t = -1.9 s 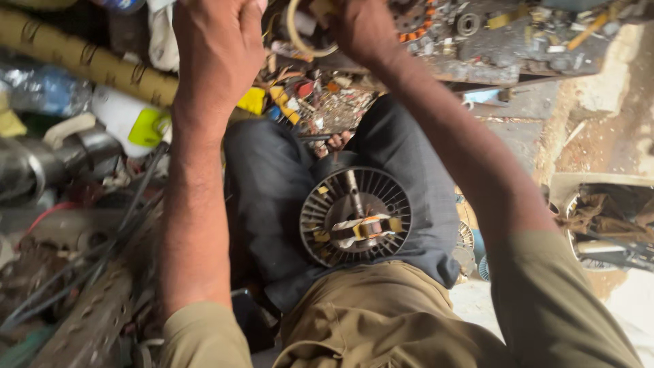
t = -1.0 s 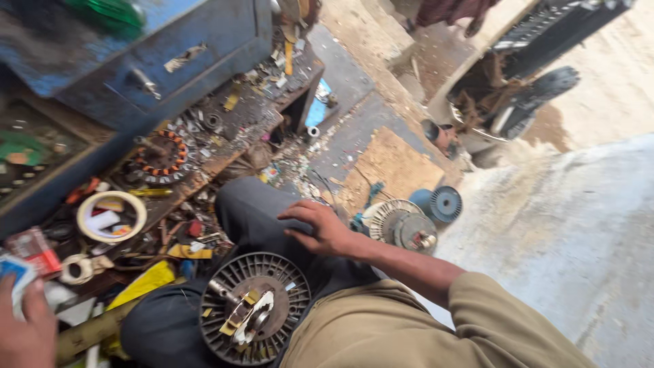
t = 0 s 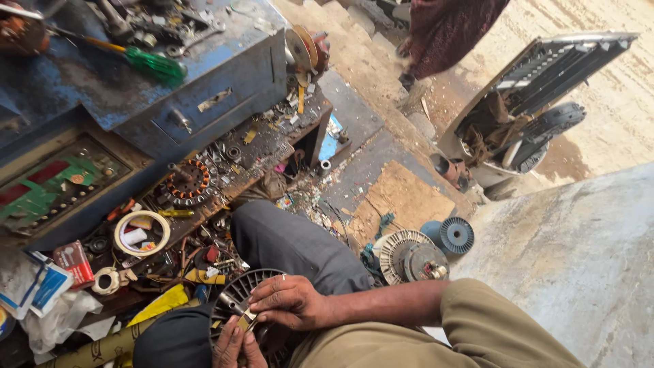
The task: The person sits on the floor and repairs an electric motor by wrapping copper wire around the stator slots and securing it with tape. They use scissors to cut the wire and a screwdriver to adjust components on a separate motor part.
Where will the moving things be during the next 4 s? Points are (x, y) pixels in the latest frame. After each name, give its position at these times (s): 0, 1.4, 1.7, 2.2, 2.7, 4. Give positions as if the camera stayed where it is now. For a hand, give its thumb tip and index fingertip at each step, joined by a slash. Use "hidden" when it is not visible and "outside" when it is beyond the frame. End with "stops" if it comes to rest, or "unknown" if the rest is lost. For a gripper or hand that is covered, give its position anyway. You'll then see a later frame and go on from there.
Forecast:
black ribbed spool with coil winding jig: (251, 315) (262, 325) (266, 310) (245, 319) stops
left hand: (248, 325)/(239, 318) (209, 345)/(200, 339) (248, 292)/(239, 296) (266, 346)/(260, 335) (247, 324)/(238, 312) (252, 336)/(246, 340)
right hand: (262, 318)/(255, 308) (238, 321)/(233, 327) (240, 274)/(232, 270) (274, 316)/(266, 314) (318, 315)/(316, 312) (242, 289)/(241, 287)

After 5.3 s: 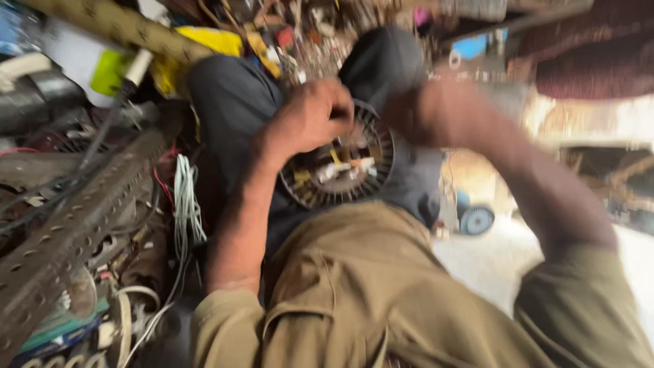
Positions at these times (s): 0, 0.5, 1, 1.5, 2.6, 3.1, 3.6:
left hand: (359, 118)/(350, 111) (357, 131)/(340, 125) (342, 143)/(331, 144) (335, 176)/(328, 176) (182, 117)/(179, 116) unknown
right hand: (381, 143)/(373, 137) (371, 114)/(380, 107) (357, 103)/(357, 96) (355, 124)/(351, 114) outside unknown

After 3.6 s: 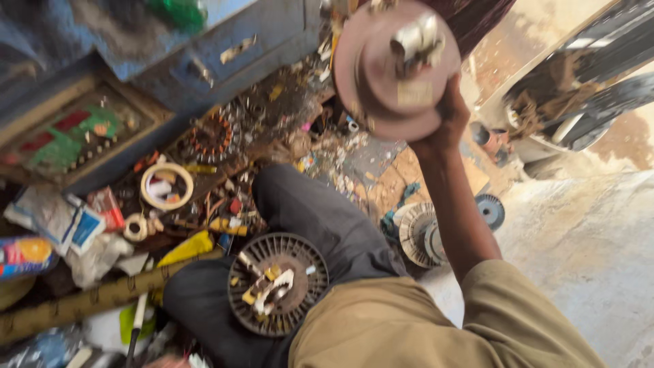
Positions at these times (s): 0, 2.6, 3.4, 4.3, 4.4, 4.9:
pink ceiling fan motor: (396, 70) (376, 281) (372, 281) (368, 278) (370, 279) (381, 286)
yellow screwdriver: (201, 169) hidden (372, 285) (376, 275) (374, 275) (377, 262)
right hand: (460, 72)/(431, 47) (397, 234)/(380, 242) (400, 250)/(377, 243) (391, 252)/(374, 243) stops

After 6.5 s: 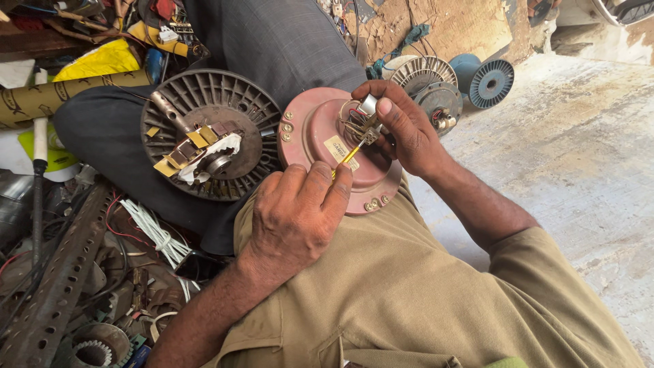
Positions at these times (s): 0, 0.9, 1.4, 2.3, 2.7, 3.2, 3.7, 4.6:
yellow screwdriver: (343, 162) (348, 154) (342, 149) (316, 116) (336, 163) (348, 154) stops
left hand: (336, 186)/(341, 164) (340, 181)/(331, 159) (340, 163)/(321, 162) (327, 132)/(321, 99) (325, 185)/(336, 152) (334, 185)/(338, 155) (338, 176)/(338, 164) (334, 180)/(337, 163)

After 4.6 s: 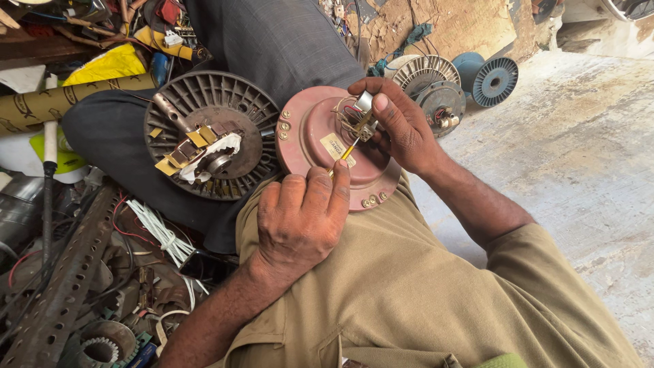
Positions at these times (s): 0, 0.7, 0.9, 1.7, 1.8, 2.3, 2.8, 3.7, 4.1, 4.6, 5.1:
pink ceiling fan motor: (338, 146) (336, 141) (338, 142) (351, 152) (350, 149) (348, 137) (351, 133) (345, 125) (342, 124) stops
yellow screwdriver: (344, 156) (347, 151) (344, 151) (327, 98) (323, 79) (370, 152) (337, 122) (358, 134) (353, 134) (357, 131) (359, 126)
left hand: (333, 178)/(336, 161) (340, 180)/(335, 157) (333, 177)/(327, 157) (346, 106)/(341, 104) (342, 81)/(339, 82) (352, 154)/(359, 131) (345, 136)/(336, 108) (347, 156)/(346, 136) (350, 153)/(341, 145) stops
right hand: (381, 98)/(354, 92) (378, 98)/(353, 92) (378, 100)/(353, 93) (382, 102)/(349, 95) (384, 100)/(349, 91) (376, 136)/(363, 96) (361, 147)/(385, 81) (356, 143)/(384, 96) stops

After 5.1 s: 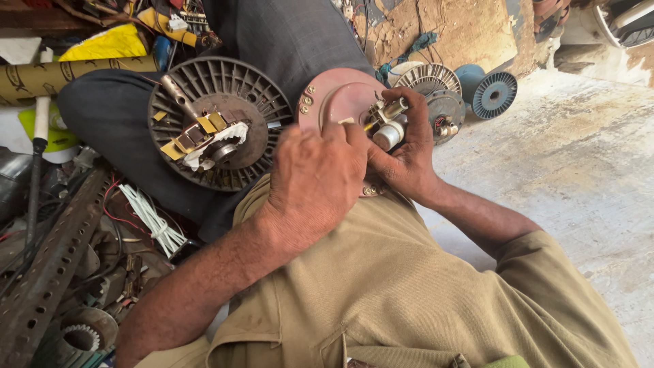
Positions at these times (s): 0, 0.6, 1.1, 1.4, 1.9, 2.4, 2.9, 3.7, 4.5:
pink ceiling fan motor: (350, 119) (350, 114) (350, 117) (347, 128) (341, 107) (339, 101) stops
yellow screwdriver: (368, 127) (363, 124) (358, 121) (337, 130) (363, 113) (385, 127) (388, 123) (394, 132) (403, 139)
left hand: (357, 149)/(347, 141) (362, 144)/(347, 138) (354, 140)/(339, 136) (317, 151)/(317, 123) (368, 123)/(353, 115) (368, 124)/(361, 118) (375, 121)/(363, 117) (374, 124)/(365, 124) (376, 124)/(370, 123)
right hand: (360, 144)/(390, 95) (359, 146)/(390, 96) (359, 144)/(385, 94) (358, 152)/(374, 97) (353, 144)/(386, 81) (354, 144)/(399, 83) (364, 131)/(401, 93) (370, 142)/(396, 101) (369, 140)/(398, 97)

